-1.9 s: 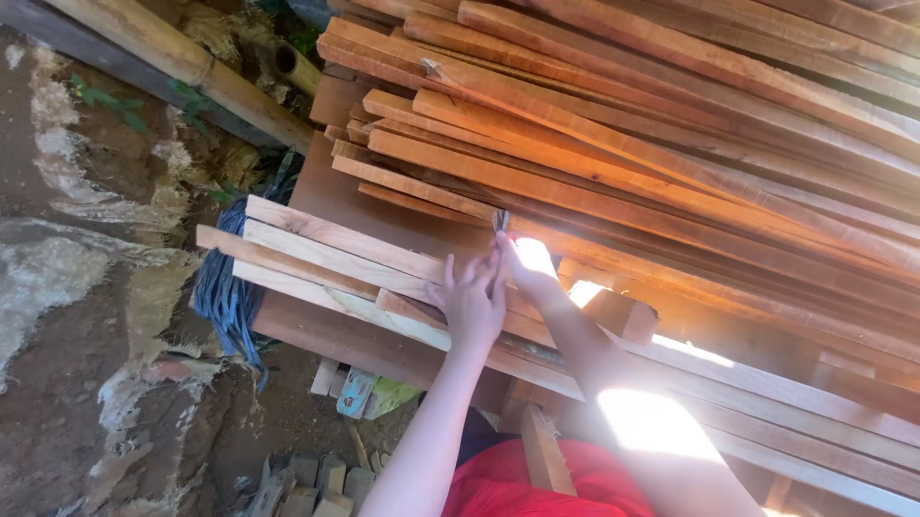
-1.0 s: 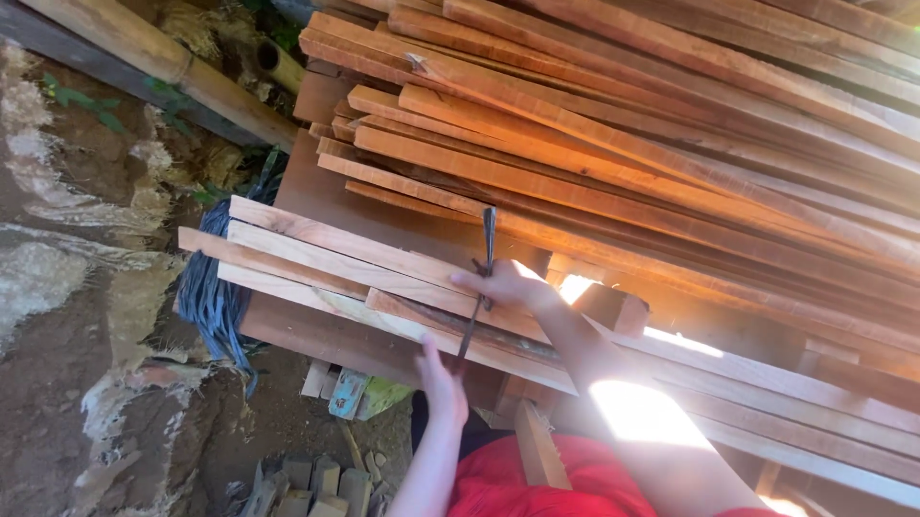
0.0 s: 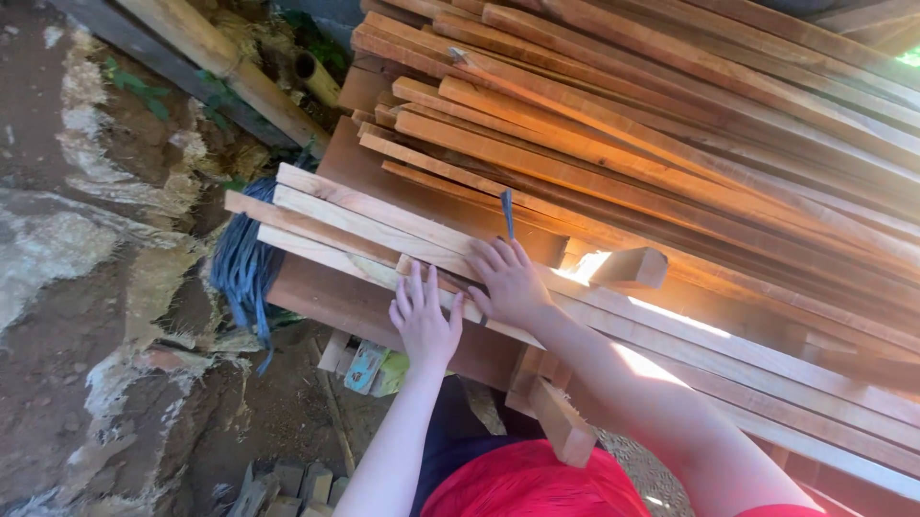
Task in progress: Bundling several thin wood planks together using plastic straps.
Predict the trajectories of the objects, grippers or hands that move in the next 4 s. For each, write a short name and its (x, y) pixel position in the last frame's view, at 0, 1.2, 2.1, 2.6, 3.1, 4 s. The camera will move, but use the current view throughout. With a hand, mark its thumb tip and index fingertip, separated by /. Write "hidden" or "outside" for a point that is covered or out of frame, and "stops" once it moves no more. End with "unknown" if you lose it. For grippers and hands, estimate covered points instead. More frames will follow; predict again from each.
dark plastic strap: hidden hidden (269, 309) (304, 298) (466, 296) (573, 319)
bundle of thin pale wood planks: (704, 371) (692, 336) (692, 336) (692, 336) (692, 336) (666, 346)
left hand: (458, 295)/(428, 266) (250, 288)/(248, 284) (270, 291)/(275, 287) (275, 293)/(269, 287) (268, 300)/(248, 277) (520, 329)/(502, 262)
right hand: (471, 293)/(472, 256) (305, 277)/(319, 281) (274, 272)/(287, 279) (313, 290)/(310, 299) (470, 320)/(469, 306) (582, 341)/(603, 307)

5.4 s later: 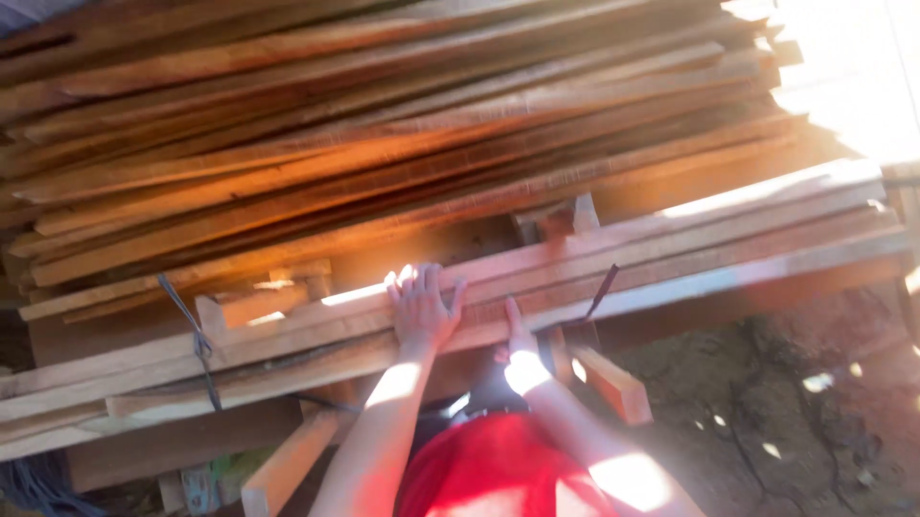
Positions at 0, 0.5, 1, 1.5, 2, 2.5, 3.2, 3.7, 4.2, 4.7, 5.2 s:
dark plastic strap: (578, 319) (559, 318) (555, 325) (530, 363) (492, 361) (481, 350) (451, 234) (483, 373) (473, 353) (531, 274) (552, 284)
bundle of thin pale wood planks: (453, 313) (452, 317) (449, 317) (443, 329) (439, 323) (439, 311) stops
left hand: (464, 290)/(437, 273) (477, 357)/(459, 273) (475, 352)/(471, 276) (477, 355)/(470, 279) (477, 351)/(466, 276) (456, 250)/(436, 261) (464, 231)/(452, 198) (457, 217)/(461, 209) (456, 209)/(462, 200) (446, 210)/(451, 199) (513, 232)/(521, 220)
right hand: (511, 303)/(500, 323) (512, 301)/(504, 315) (514, 303)/(502, 326) (540, 389)/(532, 395) (518, 383)/(511, 380) (484, 349)/(475, 353) (480, 344)/(475, 346) (500, 368)/(482, 356) (505, 341)/(507, 332) (531, 294)/(532, 294) (541, 278)/(522, 278)

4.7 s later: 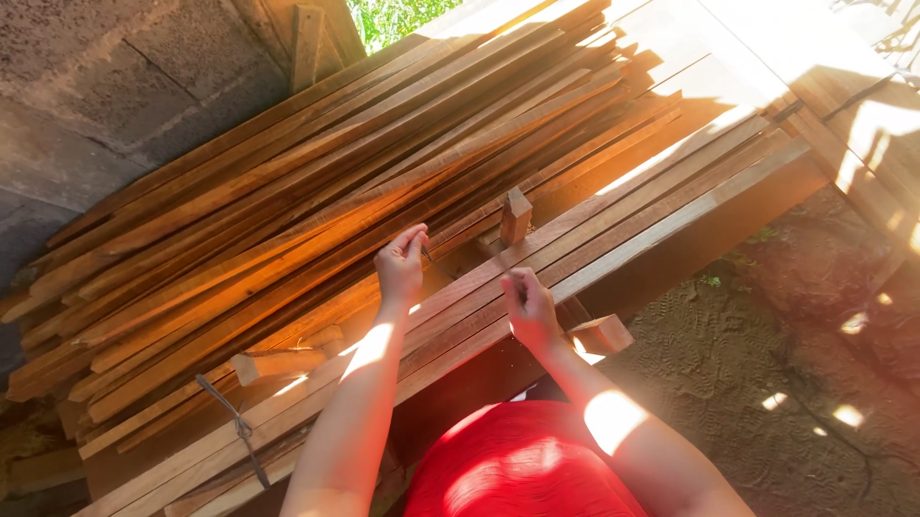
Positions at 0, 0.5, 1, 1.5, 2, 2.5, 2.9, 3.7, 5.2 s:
dark plastic strap: (503, 267) (516, 263) (494, 258) (491, 273) (495, 290) (493, 277) (497, 276) (494, 267) (477, 246)
left hand: (420, 234)/(423, 226) (468, 227)/(473, 216) (490, 240)/(497, 230) (483, 272)/(488, 271) (492, 269)/(502, 264) (478, 252)/(488, 255) (480, 240)/(489, 241) (479, 232)/(494, 241) (475, 249)/(485, 258)
right hand: (505, 281)/(508, 283) (507, 263)/(493, 268) (483, 255)/(481, 249) (492, 237)/(478, 234) (486, 229)/(471, 231) (499, 300)/(490, 304) (498, 290)/(489, 297) (498, 287)/(492, 298) (497, 282)/(494, 277)

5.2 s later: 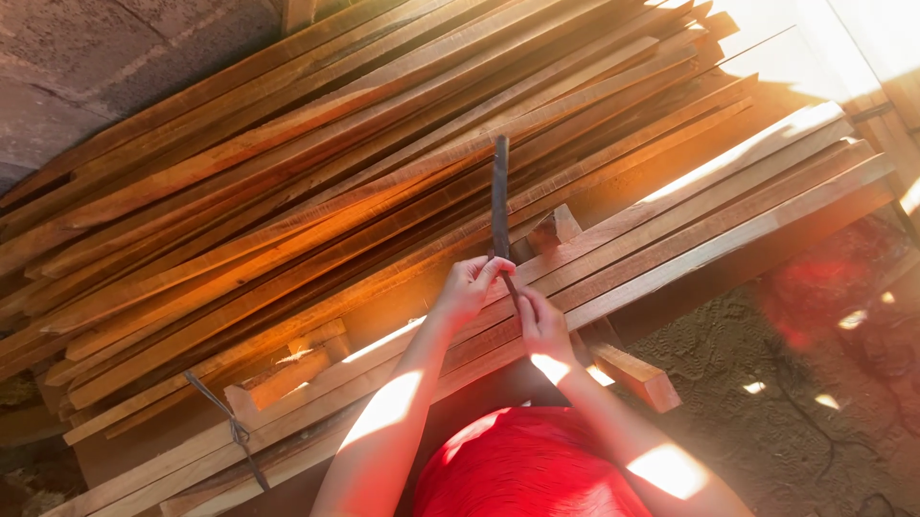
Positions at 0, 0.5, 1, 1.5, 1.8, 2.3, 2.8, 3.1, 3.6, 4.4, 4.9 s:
dark plastic strap: (503, 256) (500, 262) (449, 264) (471, 255) (478, 252) (483, 256) (484, 258) (487, 264) (484, 264) (486, 274) (492, 268)
left hand: (502, 262)/(512, 270) (490, 264)/(493, 253) (506, 268)/(509, 264) (483, 257)/(486, 272) (484, 252)/(490, 262) (489, 267)/(497, 269) (487, 266)/(490, 267) (488, 265)/(491, 269) (483, 260)/(490, 267) (479, 251)/(488, 260) (490, 252)/(496, 268)
right hand: (525, 299)/(520, 290) (517, 282)/(511, 289) (490, 283)/(490, 283) (492, 266)/(488, 263) (490, 270)/(489, 261) (498, 258)/(494, 262) (493, 274)/(493, 248) (496, 276)/(498, 268) (490, 271)/(491, 253) (498, 288)/(498, 283) (496, 277)/(495, 276)

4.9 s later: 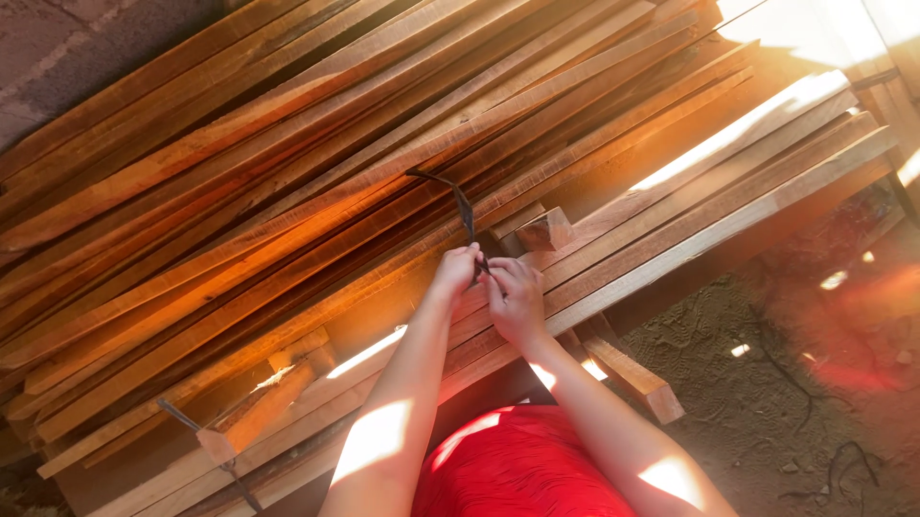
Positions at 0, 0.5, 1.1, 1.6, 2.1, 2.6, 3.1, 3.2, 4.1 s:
left hand: (476, 240)/(483, 257) (465, 239)/(475, 253) (481, 265)/(484, 274) (475, 229)/(480, 246) (463, 245)/(464, 247) (493, 270)/(493, 277) (490, 255)/(487, 268) (489, 258)/(498, 264) (488, 261)/(490, 269)
right hand: (483, 278)/(482, 276) (492, 303)/(490, 296) (485, 300)/(485, 294) (491, 298)/(490, 291) (493, 301)/(491, 293) (492, 301)/(494, 294) (494, 283)/(494, 274) stops

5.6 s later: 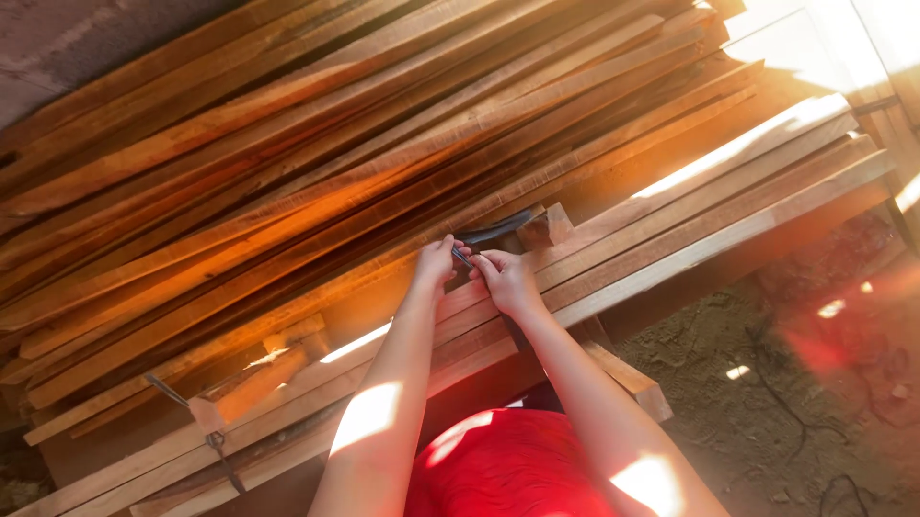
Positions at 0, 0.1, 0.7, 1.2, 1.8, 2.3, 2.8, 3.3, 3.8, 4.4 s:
dark plastic strap: (463, 258) (458, 254) (477, 243) (478, 260) (481, 257) (475, 266) (472, 262) (483, 287) (467, 270) (482, 278)
left hand: (448, 234)/(460, 244) (443, 236)/(453, 244) (470, 246)/(480, 240) (468, 260)/(473, 260) (469, 259)/(472, 259) (467, 255)/(469, 257) (461, 247)/(462, 255) (466, 247)/(467, 249) (464, 236)/(462, 241) (469, 254)/(470, 260)
right hand: (477, 254)/(472, 260) (471, 254)/(472, 254) (473, 255)/(471, 255) (471, 256)/(476, 254) (477, 263)/(480, 263) (458, 270)/(479, 281) (467, 260)/(483, 265) (486, 302)/(499, 307) (461, 257)/(468, 245) (459, 229)/(461, 234)

